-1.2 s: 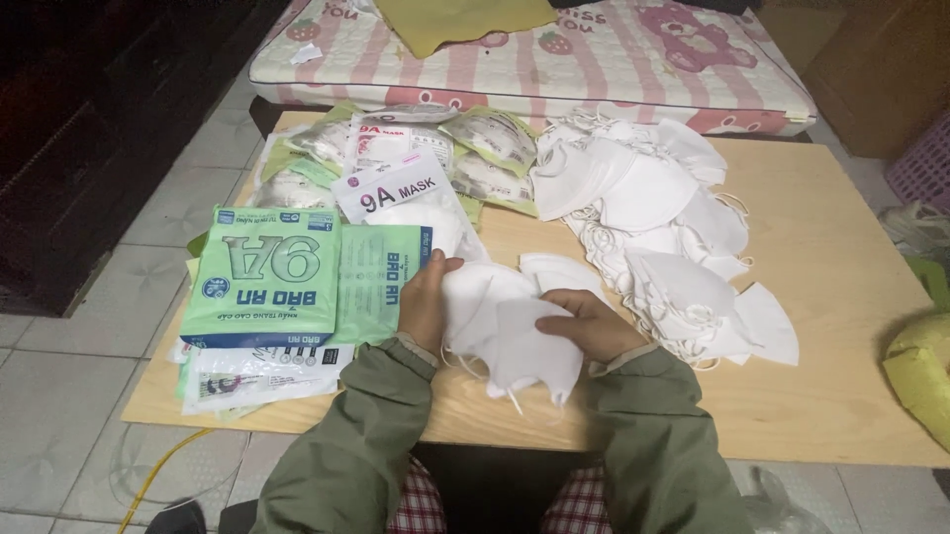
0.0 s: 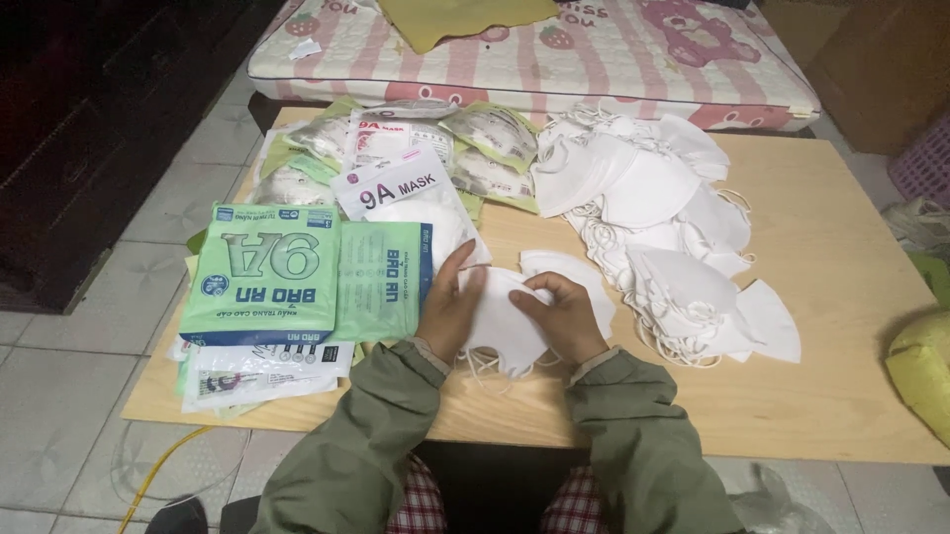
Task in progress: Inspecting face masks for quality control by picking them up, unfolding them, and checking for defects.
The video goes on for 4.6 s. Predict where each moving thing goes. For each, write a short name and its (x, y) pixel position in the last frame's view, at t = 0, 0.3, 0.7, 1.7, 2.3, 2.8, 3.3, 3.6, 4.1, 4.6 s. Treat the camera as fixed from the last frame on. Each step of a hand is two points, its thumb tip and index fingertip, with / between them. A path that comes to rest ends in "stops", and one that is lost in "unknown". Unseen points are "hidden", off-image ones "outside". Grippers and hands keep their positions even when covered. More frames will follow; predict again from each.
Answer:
stack of white face masks: (497, 314) (504, 306) (479, 287) (497, 312) (489, 302) (477, 296) (496, 322) (495, 315) stops
white folded face mask: (564, 276) (564, 276) (560, 291) (503, 312) hidden hidden hidden hidden hidden hidden
white folded face mask: hidden hidden hidden (567, 275) (558, 289) (559, 291) (502, 322) hidden hidden hidden
left hand: (480, 263)/(475, 239) (481, 292)/(493, 276) (450, 272)/(459, 255) (486, 282)/(484, 270) (462, 273)/(466, 253) (450, 273)/(462, 261) (493, 291)/(492, 290) (476, 284)/(478, 282) stops
right hand: (514, 297)/(521, 294) (554, 269)/(552, 262) (562, 303)/(593, 270) (525, 288)/(524, 283) (565, 306)/(590, 280) (570, 287)/(578, 278) (509, 322)/(516, 313) (556, 292)/(574, 267) (561, 304)/(579, 280) (562, 300)/(581, 279)

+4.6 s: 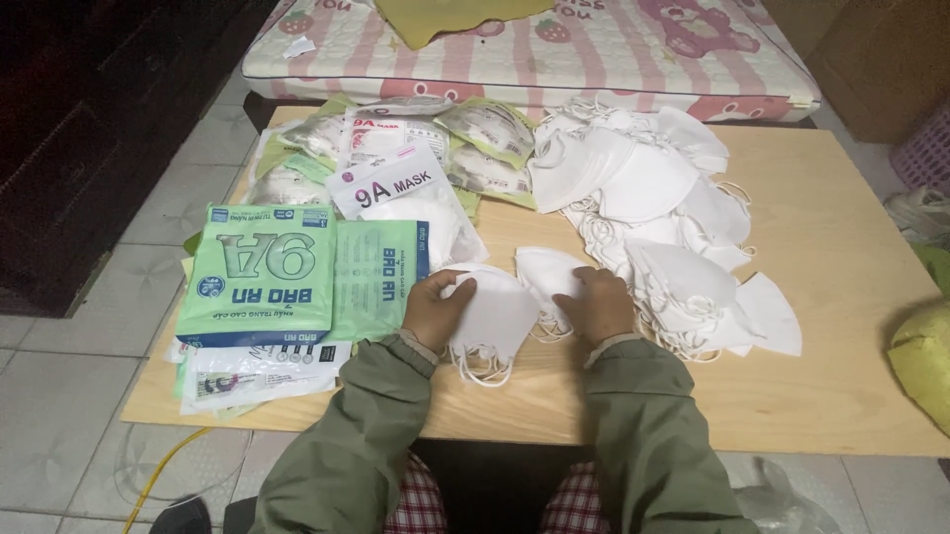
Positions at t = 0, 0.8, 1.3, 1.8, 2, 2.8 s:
white folded face mask: (549, 277) (532, 274) (487, 301) hidden hidden hidden
white folded face mask: hidden hidden (552, 265) (548, 276) (545, 275) (491, 289)
left hand: (467, 282)/(471, 280) (455, 273)/(459, 272) (459, 272)/(462, 273) (459, 272)/(463, 273) (459, 275)/(463, 277) (455, 262)/(461, 276)
right hand: (559, 296)/(578, 275) (546, 293)/(549, 282) (524, 301)/(524, 289) (560, 303)/(560, 289) (560, 303)/(558, 293) (524, 301)/(516, 285)

